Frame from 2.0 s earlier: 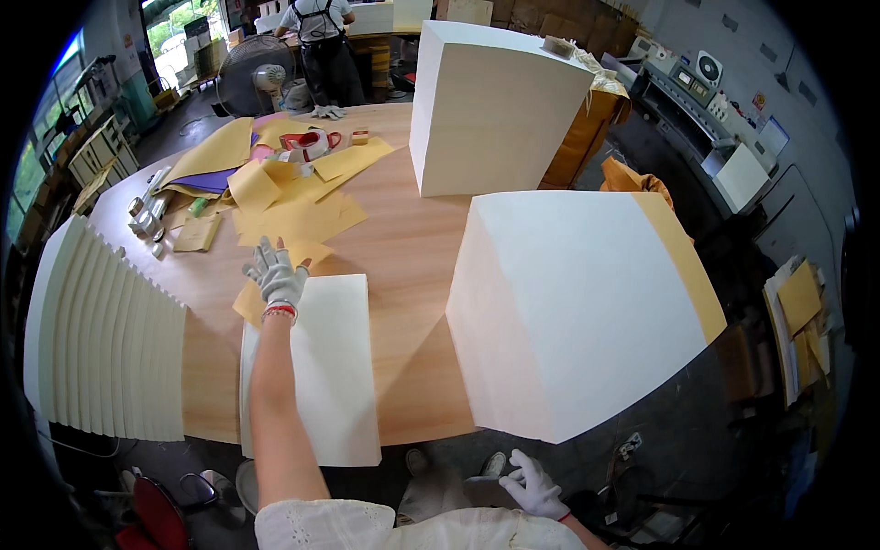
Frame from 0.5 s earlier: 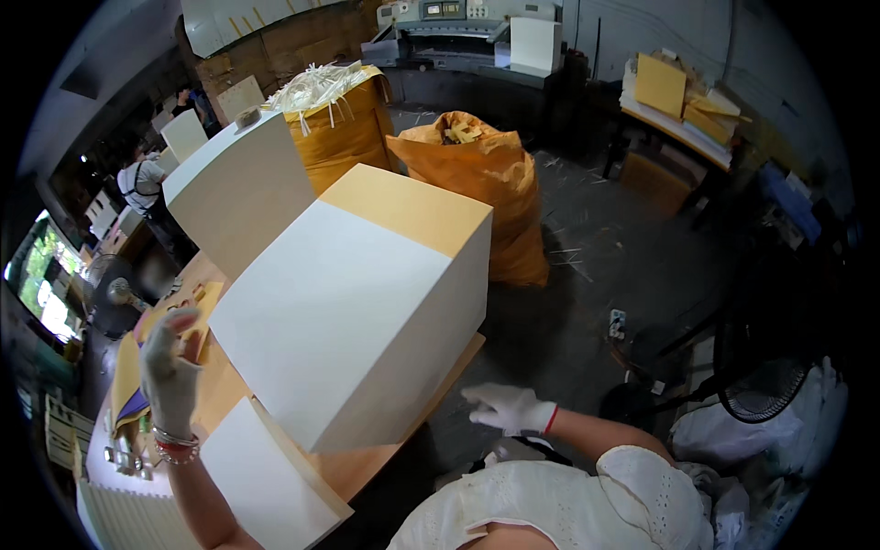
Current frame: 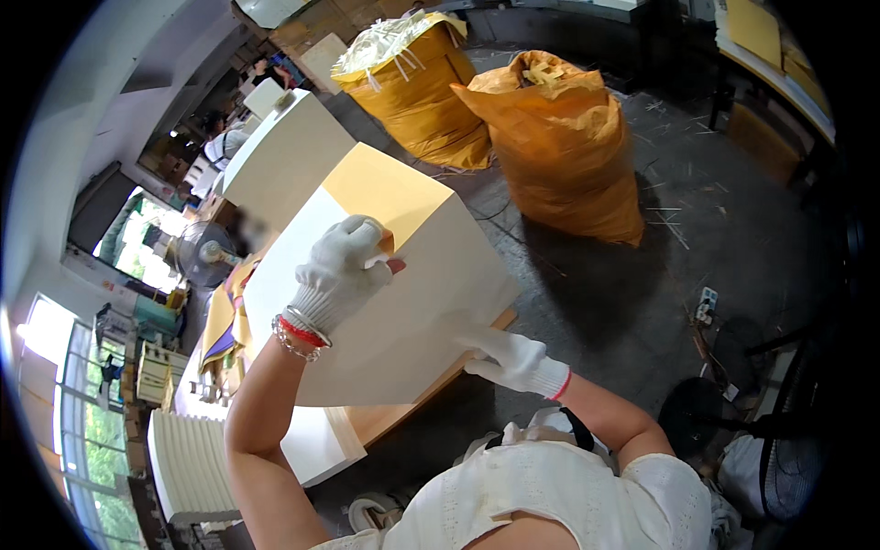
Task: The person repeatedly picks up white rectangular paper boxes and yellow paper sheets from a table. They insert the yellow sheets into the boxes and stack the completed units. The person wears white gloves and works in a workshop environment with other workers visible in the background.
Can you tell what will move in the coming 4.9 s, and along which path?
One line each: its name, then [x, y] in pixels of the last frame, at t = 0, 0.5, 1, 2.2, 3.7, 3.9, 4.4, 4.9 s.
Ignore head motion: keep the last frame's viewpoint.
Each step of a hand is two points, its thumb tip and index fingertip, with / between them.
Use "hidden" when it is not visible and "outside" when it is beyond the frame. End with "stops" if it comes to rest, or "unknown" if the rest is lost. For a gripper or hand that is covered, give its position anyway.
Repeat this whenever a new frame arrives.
white paper bundle: [327, 247] [334, 238] [325, 244] [173, 392] [293, 431] [293, 432] [294, 422] [303, 429]
yellow paper sheet: [385, 190] [385, 190] [380, 186] hidden [269, 385] [270, 386] [274, 380] [295, 370]
left hand: [390, 267]/[378, 245] [387, 267]/[376, 248] [388, 253]/[382, 215] [137, 411]/[130, 413] [312, 480]/[304, 472] [311, 482]/[303, 473] [311, 486]/[302, 477] [297, 373]/[285, 362]
right hand: [473, 368]/[464, 336] [485, 358]/[475, 331] [447, 245]/[424, 223] [300, 430]/[266, 397] [358, 455]/[338, 437] [359, 454]/[340, 437] [375, 454]/[348, 438] [380, 467]/[366, 440]

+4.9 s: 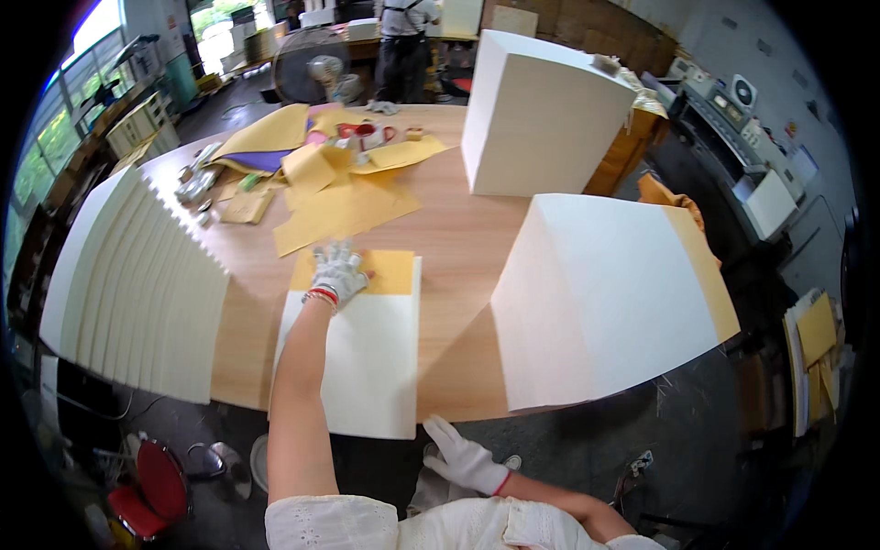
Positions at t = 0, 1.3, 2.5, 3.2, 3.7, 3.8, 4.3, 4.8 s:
white paper bundle: [633, 289] [633, 289] [663, 269] [686, 255] [675, 252] [671, 271] [668, 188] [441, 167]
yellow paper sheet: [705, 269] [705, 269] [703, 277] [711, 238] [709, 251] [717, 263] hidden hidden
left hand: [372, 279]/[361, 253] [559, 268]/[587, 249] [694, 335]/[708, 316] [706, 297]/[725, 274] [701, 318]/[720, 269] [710, 326]/[737, 288] [753, 164]/[741, 130] [290, 111]/[267, 51]
right hand: [431, 461]/[432, 422] [605, 435]/[603, 418] [644, 418]/[647, 399] [673, 413]/[674, 401] [705, 340]/[708, 326] [694, 335]/[697, 323] [715, 316]/[720, 296] [581, 407]/[596, 371]

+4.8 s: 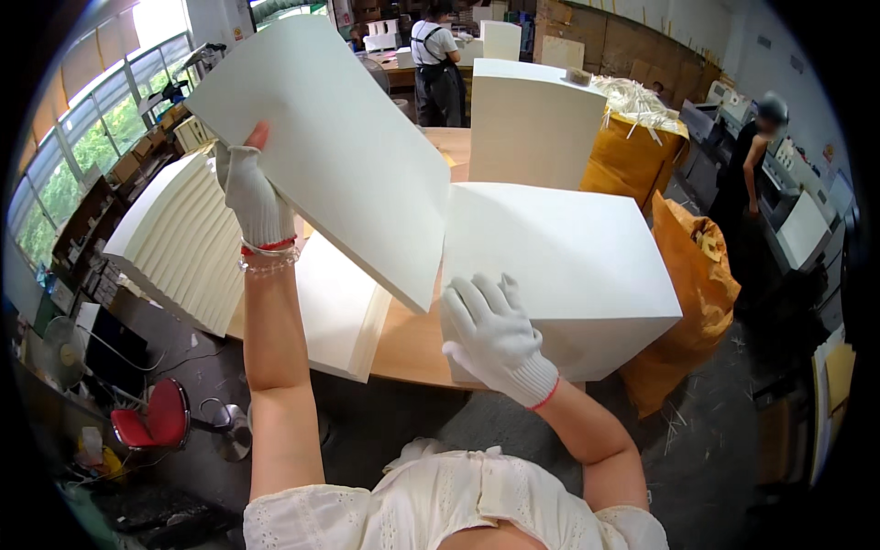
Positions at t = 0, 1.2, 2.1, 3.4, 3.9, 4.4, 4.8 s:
white paper bundle: [337, 151] [333, 305] [326, 304] [333, 297] stops
white paper bundle: [557, 250] [557, 250] [557, 250] [557, 250] [557, 250] [578, 240] [583, 243]
yellow paper sheet: hidden [339, 246] [327, 247] [346, 228] hidden hidden hidden
left hand: [247, 128]/[244, 106] [274, 340]/[270, 323] [269, 348]/[273, 336] [345, 259]/[339, 241] [396, 186]/[410, 172] [594, 314]/[611, 294] [595, 311]/[602, 291]
right hand: [455, 342]/[452, 298] [369, 342]/[386, 324] [354, 377]/[356, 343] [371, 378]/[370, 348] [501, 437]/[511, 422] [554, 414]/[556, 394] [560, 424]/[561, 405]

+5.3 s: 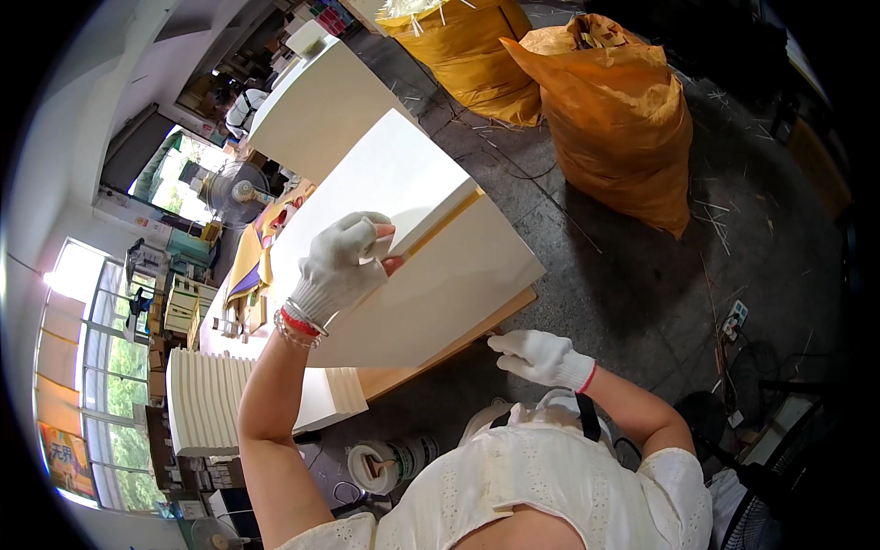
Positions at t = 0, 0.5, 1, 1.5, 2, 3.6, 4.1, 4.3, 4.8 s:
white paper bundle: [369, 206] [355, 204] [275, 190] [209, 323] [194, 328] [299, 372] [299, 365] [285, 358] [285, 358]
left hand: [394, 260]/[384, 235] [395, 253]/[390, 226] [239, 217]/[225, 204] [176, 362]/[167, 362] [191, 378]/[177, 388] [297, 426]/[298, 425] [303, 423]/[298, 415] [273, 418]/[264, 406] [397, 273]/[396, 243]
right hand: [502, 363]/[494, 340] [444, 235]/[427, 211] [453, 220]/[432, 187] [329, 369]/[299, 340] [292, 393]/[271, 350] [348, 408]/[334, 395] [347, 410]/[335, 400] [366, 426]/[362, 406] [448, 387]/[451, 367]

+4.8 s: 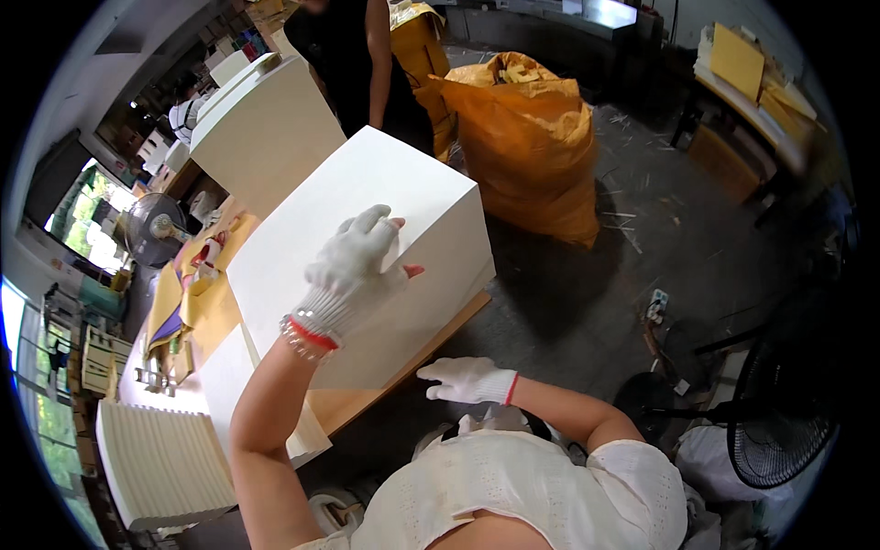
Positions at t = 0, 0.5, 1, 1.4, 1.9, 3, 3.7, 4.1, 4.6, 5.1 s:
white paper bundle: [344, 227] [356, 210] [361, 203] [328, 230] [123, 302] [183, 386] [226, 430] [224, 432] [219, 429] [355, 397]
left hand: [395, 264]/[396, 232] [400, 263]/[396, 228] [396, 251]/[393, 222] [407, 230]/[407, 191] [116, 311]/[95, 303] [206, 351]/[177, 335] [263, 480]/[253, 466] [257, 477]/[251, 467] [258, 478]/[251, 467] [228, 438]/[210, 421]
right hand: [432, 394]/[427, 375] [456, 361]/[446, 341] [465, 352]/[454, 332] [444, 227]/[435, 216] [396, 239]/[386, 212] [274, 402]/[263, 380] [312, 448]/[288, 423] [313, 448]/[288, 427] [315, 452]/[287, 433] [377, 454]/[360, 431]

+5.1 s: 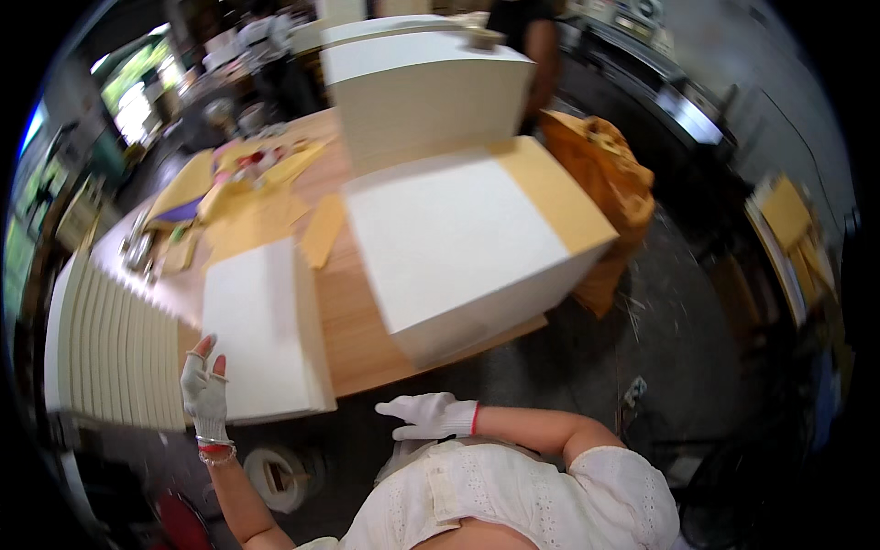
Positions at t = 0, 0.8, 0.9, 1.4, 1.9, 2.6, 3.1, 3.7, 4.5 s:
white paper bundle: [467, 227] [486, 193] [487, 194] [485, 199] [488, 199] [463, 217] [220, 202] [136, 222] [255, 347]
yellow paper sheet: [554, 190] [561, 192] [564, 191] [562, 192] [563, 190] [557, 178] hidden hidden [223, 281]
left hand: [222, 363]/[208, 336] [541, 258]/[541, 235] [542, 259]/[541, 236] [542, 261]/[542, 237] [542, 255]/[546, 232] [558, 227]/[556, 200] [136, 222]/[115, 217] [122, 266]/[93, 279] [215, 410]/[205, 397]
right hand: [398, 436]/[381, 407] [531, 351]/[537, 323] [529, 350]/[536, 322] [525, 354]/[528, 326] [546, 344]/[554, 314] [601, 241]/[585, 243] [396, 347]/[388, 310] [292, 353]/[300, 273] [293, 378]/[292, 338]

